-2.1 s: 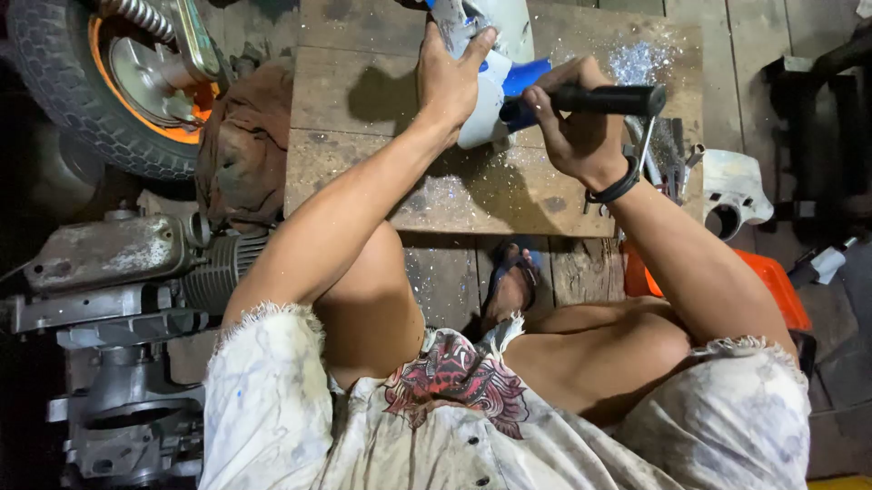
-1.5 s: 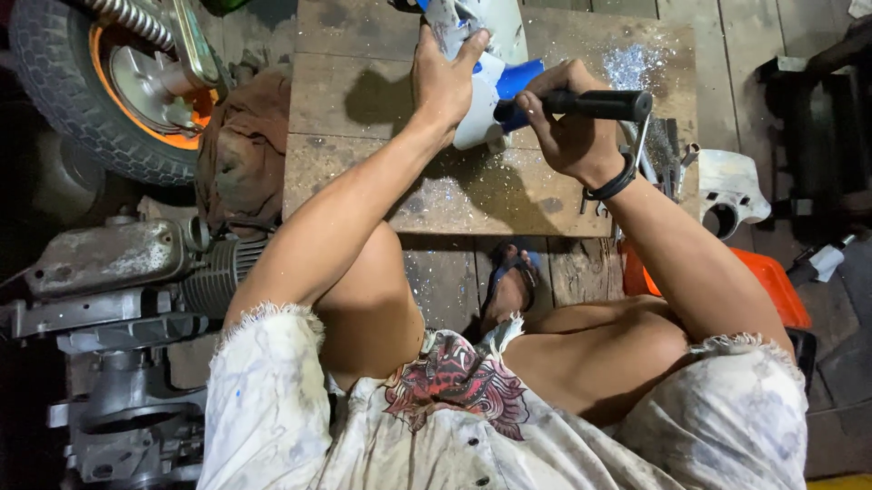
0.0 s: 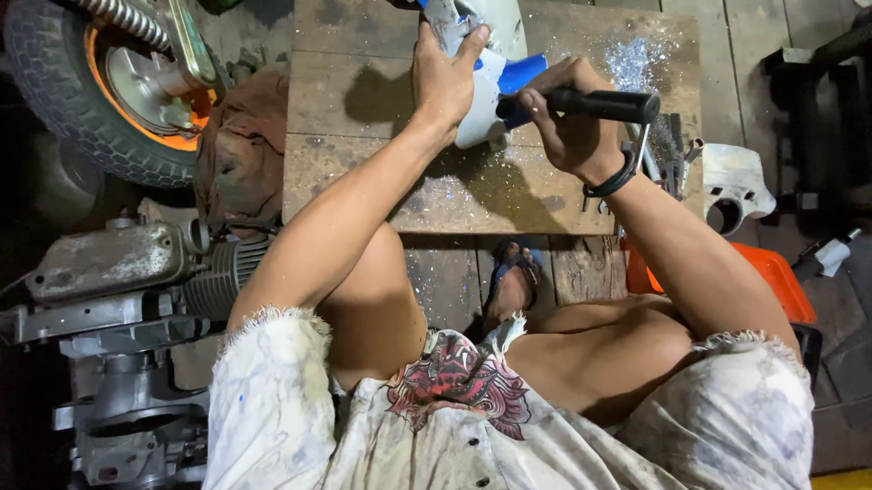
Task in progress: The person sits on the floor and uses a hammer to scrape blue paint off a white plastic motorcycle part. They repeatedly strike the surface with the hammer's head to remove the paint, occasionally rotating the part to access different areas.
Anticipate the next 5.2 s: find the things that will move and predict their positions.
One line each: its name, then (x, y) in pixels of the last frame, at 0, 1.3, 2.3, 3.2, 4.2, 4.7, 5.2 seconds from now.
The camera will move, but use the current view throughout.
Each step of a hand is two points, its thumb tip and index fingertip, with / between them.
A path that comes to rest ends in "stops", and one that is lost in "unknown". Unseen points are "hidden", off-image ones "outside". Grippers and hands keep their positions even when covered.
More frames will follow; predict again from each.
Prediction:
white and blue motorcycle handlebar cover: (489, 56) (483, 52) (499, 54) (515, 67) (515, 44) (463, 42) (435, 70)
black-handled scraping tool: (580, 103) (578, 85) (635, 40) (590, 58) (587, 27) (648, 18) (537, 94)
left hand: (484, 29)/(453, 20) (481, 29)/(442, 14) (502, 50)/(469, 23) (517, 115)/(492, 45) (525, 50)/(479, 41) (462, 31)/(420, 27) (442, 57)/(413, 41)
right hand: (526, 91)/(551, 97) (521, 83)/(539, 79) (595, 30)/(599, 50) (550, 81)/(568, 93) (555, 42)/(575, 56) outside/(608, 8) (487, 80)/(503, 81)

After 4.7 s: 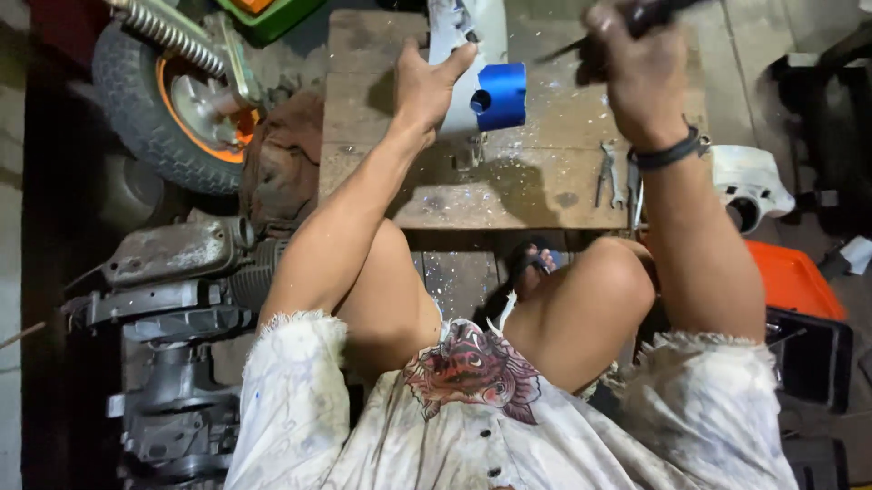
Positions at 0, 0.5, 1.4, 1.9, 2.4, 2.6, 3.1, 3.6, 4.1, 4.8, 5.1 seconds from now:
white and blue motorcycle handlebar cover: (474, 57) (450, 82) (453, 87) (451, 87) (451, 89) (452, 88) (454, 87) (457, 84) (467, 93) (454, 86) (447, 83)
black-handled scraping tool: (629, 23) (539, 94) (536, 94) (538, 97) (531, 100) (537, 98) (535, 103) (535, 105) (558, 98) (571, 85) (563, 76)
left hand: (473, 47)/(437, 48) (457, 70)/(431, 59) (460, 75)/(429, 64) (459, 74)/(432, 60) (460, 73)/(407, 48) (461, 73)/(414, 50) (462, 72)/(431, 60) (464, 72)/(435, 60) (479, 80)/(447, 64) (453, 66)/(411, 46) (439, 64)/(401, 46)
right hand: (595, 10)/(596, 18) (495, 85)/(509, 85) (484, 85)/(510, 95) (489, 92)/(513, 99) (482, 93)/(506, 98) (490, 89)/(510, 98) (493, 94)/(514, 105) (488, 98)/(511, 108) (512, 91)/(530, 104) (524, 70)/(539, 57) (519, 63)/(525, 56)

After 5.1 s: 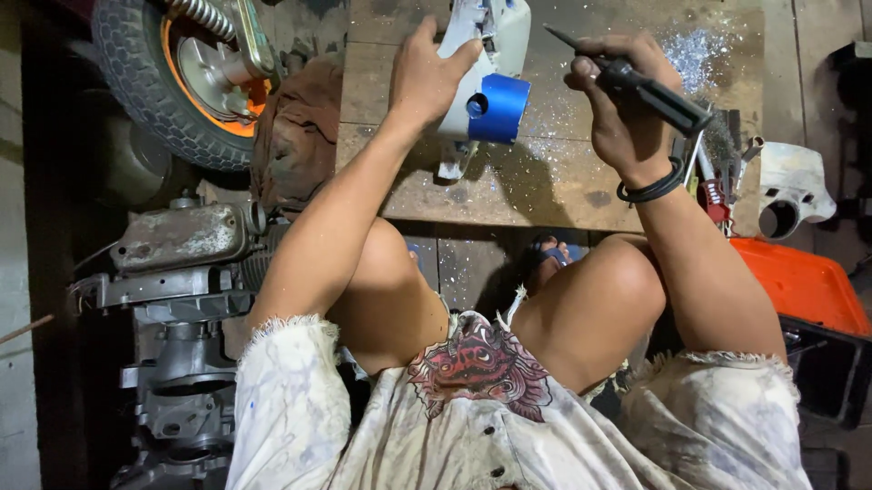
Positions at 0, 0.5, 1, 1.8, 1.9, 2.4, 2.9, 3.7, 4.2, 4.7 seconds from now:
white and blue motorcycle handlebar cover: (482, 64) (490, 62) (518, 31) (509, 37) (512, 35) (508, 35) (506, 33) stops
black-handled scraping tool: (627, 78) (625, 46) (634, 75) (607, 29) (609, 29) (603, 39) (602, 35) (625, 26) stops
left hand: (476, 43)/(433, 17) (485, 47)/(444, 21) (507, 28)/(485, 28) (511, 27)/(468, 8) (515, 29)/(491, 29) (507, 29)/(484, 25) (505, 29)/(458, 8) (502, 26)/(477, 19) stops
right hand: (577, 59)/(584, 50) (566, 57)/(567, 68) (574, 70)/(583, 67) (556, 33)/(564, 54) (558, 36)/(566, 58) (549, 43)/(559, 51) (549, 42)/(554, 49) (565, 27)/(574, 37) (572, 22)/(576, 32) (572, 21)/(576, 30)

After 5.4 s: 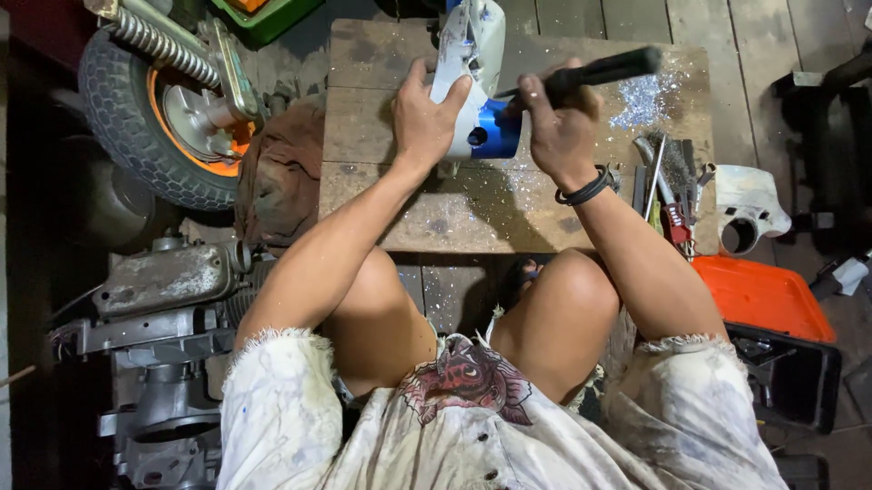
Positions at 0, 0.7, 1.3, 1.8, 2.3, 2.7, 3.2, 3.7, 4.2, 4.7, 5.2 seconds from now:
right hand: (525, 78)/(532, 86) (522, 77)/(531, 89) (515, 84)/(528, 93) (531, 73)/(541, 83) (524, 75)/(533, 89) (513, 77)/(522, 93) (514, 77)/(513, 103) (511, 80)/(517, 93) (518, 76)/(526, 90) (531, 75)/(537, 87) (523, 74)/(526, 96)

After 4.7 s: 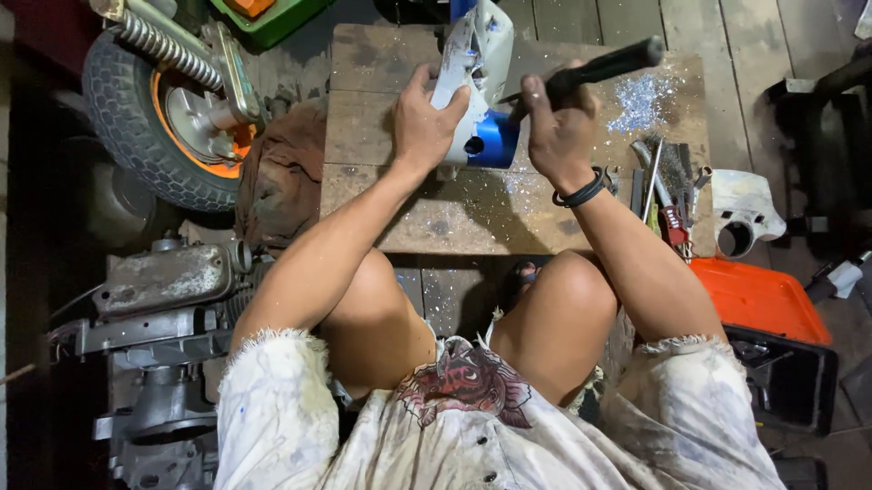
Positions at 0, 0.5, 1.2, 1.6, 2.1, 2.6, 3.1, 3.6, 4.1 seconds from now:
black-handled scraping tool: (575, 78) (567, 73) (560, 74) (570, 67) (566, 70) (563, 108) (545, 111) (545, 113) (554, 116)
right hand: (532, 77)/(537, 90) (524, 77)/(526, 98) (512, 82)/(516, 102) (528, 73)/(526, 97) (519, 76)/(518, 110) (518, 107)/(528, 113) (512, 109)/(514, 116) (504, 110)/(518, 114) (513, 114)/(519, 117)

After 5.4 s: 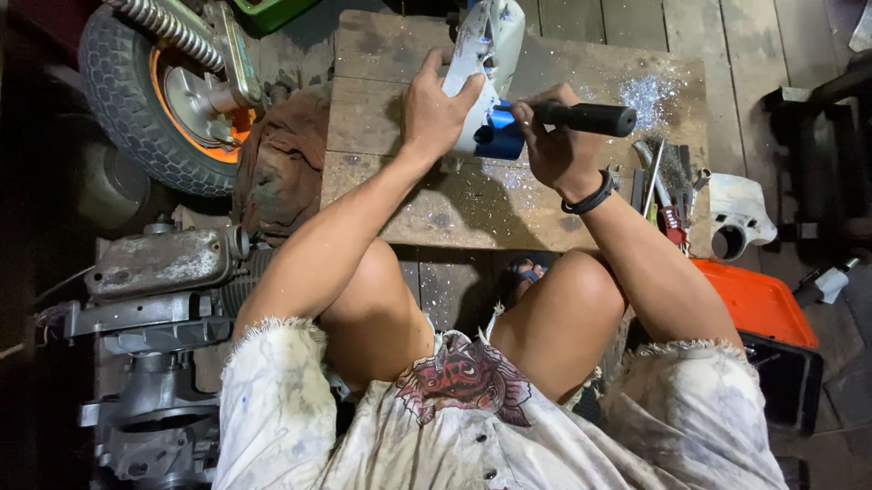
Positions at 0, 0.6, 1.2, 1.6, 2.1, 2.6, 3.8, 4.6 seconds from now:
black-handled scraping tool: (561, 114) (558, 116) (577, 111) (559, 118) (564, 124) (548, 127) stops
right hand: (516, 105)/(530, 108) (516, 108)/(528, 110) (530, 103)/(538, 108) (517, 109)/(529, 116) (524, 115)/(533, 115) (507, 117)/(518, 122) (513, 121)/(518, 128) (516, 116)/(521, 119)

